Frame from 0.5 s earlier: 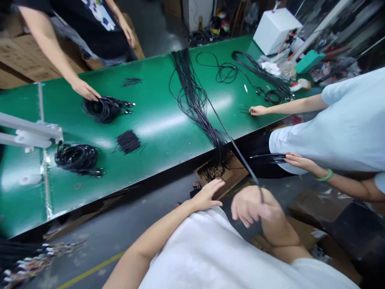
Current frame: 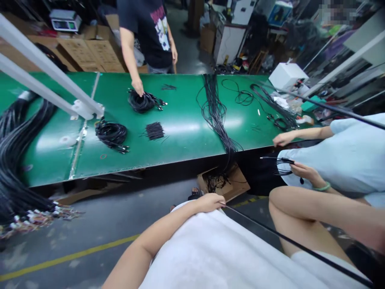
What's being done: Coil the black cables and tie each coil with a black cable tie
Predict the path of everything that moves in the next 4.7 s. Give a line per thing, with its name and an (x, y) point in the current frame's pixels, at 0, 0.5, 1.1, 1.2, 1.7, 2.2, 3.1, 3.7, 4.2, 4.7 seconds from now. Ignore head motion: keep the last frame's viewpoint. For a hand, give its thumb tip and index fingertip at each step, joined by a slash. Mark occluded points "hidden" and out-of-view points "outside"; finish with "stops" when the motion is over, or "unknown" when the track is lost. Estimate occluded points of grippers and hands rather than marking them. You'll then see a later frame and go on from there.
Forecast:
black cable: (265, 228) (189, 174) (143, 188) (168, 219) (149, 186) (159, 195) (169, 187) (178, 197) (100, 201) (151, 195)
left hand: (220, 205)/(219, 206) (164, 216)/(159, 223) (114, 206)/(123, 197) (143, 200)/(149, 194) (114, 198)/(122, 194) (163, 196)/(167, 194) (175, 194)/(176, 198) (170, 191)/(176, 192) (57, 212)/(61, 194) (154, 196)/(160, 192)

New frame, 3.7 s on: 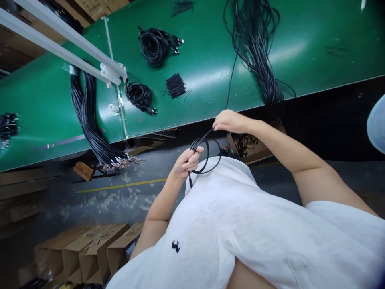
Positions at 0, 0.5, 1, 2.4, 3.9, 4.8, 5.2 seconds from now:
black cable: (205, 154) (144, 154) (179, 152) (197, 161) (177, 156) (187, 166) (176, 159)
left hand: (195, 149)/(201, 150) (122, 160)/(119, 149) (182, 153)/(187, 150) (187, 163)/(194, 163) (186, 152)/(191, 151) (184, 162)/(183, 167) (164, 158)/(169, 163)
right hand: (216, 126)/(216, 129) (235, 147)/(232, 149) (200, 154)/(201, 159) (214, 126)/(215, 132) (213, 156)/(216, 156) (190, 155)/(188, 155) (183, 153)/(179, 146)

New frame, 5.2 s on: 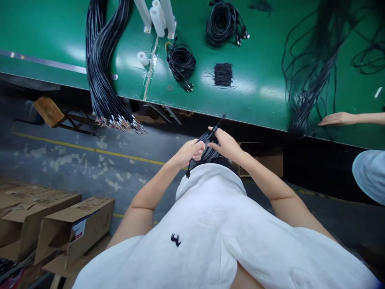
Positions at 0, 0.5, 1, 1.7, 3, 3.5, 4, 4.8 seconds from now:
black cable: (206, 146) (200, 138) (196, 116) (206, 109) (192, 142) (195, 134) (205, 106) (213, 118)
left hand: (205, 141)/(201, 148) (196, 134)/(195, 143) (193, 115)/(193, 125) (208, 109)/(211, 120) (203, 126)/(199, 132) (201, 122)/(200, 127) (196, 114)/(201, 106) (219, 108)/(217, 108)
right hand: (212, 143)/(208, 134) (202, 133)/(203, 136) (225, 107)/(225, 108) (222, 125)/(221, 127) (197, 132)/(203, 131) (200, 126)/(203, 127) (199, 118)/(200, 121) (220, 107)/(222, 109)

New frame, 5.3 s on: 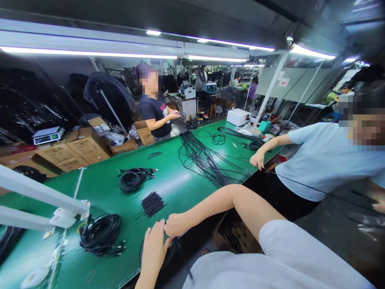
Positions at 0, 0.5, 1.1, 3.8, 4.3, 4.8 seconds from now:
black cable: (165, 249) (170, 233) (184, 236) hidden hidden hidden
black cable: hidden hidden hidden (250, 189) (194, 278) (170, 281)
left hand: (167, 234)/(165, 226) (174, 229)/(172, 220) (181, 226)/(190, 239) (228, 246)/(235, 262) outside outside
right hand: (171, 232)/(174, 231) (180, 227)/(182, 228) (185, 229)/(191, 234) unknown

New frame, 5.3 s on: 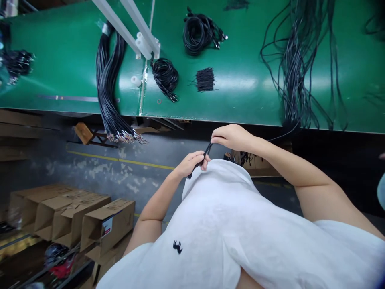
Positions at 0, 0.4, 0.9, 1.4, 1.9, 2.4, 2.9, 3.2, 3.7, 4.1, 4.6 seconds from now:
black cable: (206, 153) (174, 144) (208, 154) (175, 142) (212, 147) (207, 151) (155, 144) (199, 145) (206, 159) (201, 156) (205, 154)
left hand: (205, 155)/(208, 160) (152, 138)/(160, 131) (208, 153)/(213, 157) (146, 136)/(154, 127) (210, 150)/(210, 156) (198, 142)/(204, 145) (118, 147)/(124, 126) (209, 155)/(213, 155) (204, 153)/(213, 154) (191, 154)/(202, 147) (213, 160)/(217, 162)
right hand: (211, 141)/(212, 143) (239, 131)/(237, 137) (217, 142)/(219, 147) (252, 138)/(249, 140) (228, 140)/(224, 144) (257, 124)/(253, 127) (251, 147)/(245, 150) (220, 163)/(224, 166) (235, 143)/(235, 149) (244, 133)/(242, 138) (217, 162)/(222, 164)

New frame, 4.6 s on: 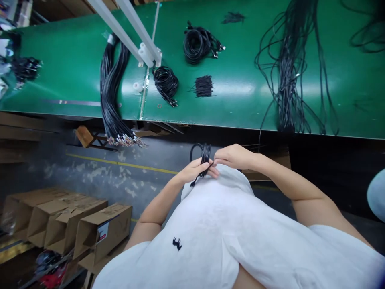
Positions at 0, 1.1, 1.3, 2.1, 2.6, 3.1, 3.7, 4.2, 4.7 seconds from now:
black cable: (202, 156) (190, 159) (182, 153) (201, 163) (169, 152) (173, 146) (165, 138) (179, 133) (193, 126)
black cable tie: hidden hidden hidden hidden hidden hidden hidden (223, 101) (201, 132)
left hand: (210, 162)/(214, 164) (165, 159)/(180, 154) (167, 147)/(179, 139) (207, 171)/(208, 178) (167, 150)/(171, 157) (165, 152)/(173, 158) (170, 137)/(173, 140) (181, 135)/(183, 140) (191, 125)/(196, 134)
right hand: (214, 164)/(219, 166) (247, 135)/(248, 139) (244, 147)/(244, 149) (203, 162)/(200, 162) (198, 147)/(196, 139) (179, 148)/(182, 150) (209, 123)/(209, 126) (223, 101)/(226, 102) (198, 134)/(197, 137)

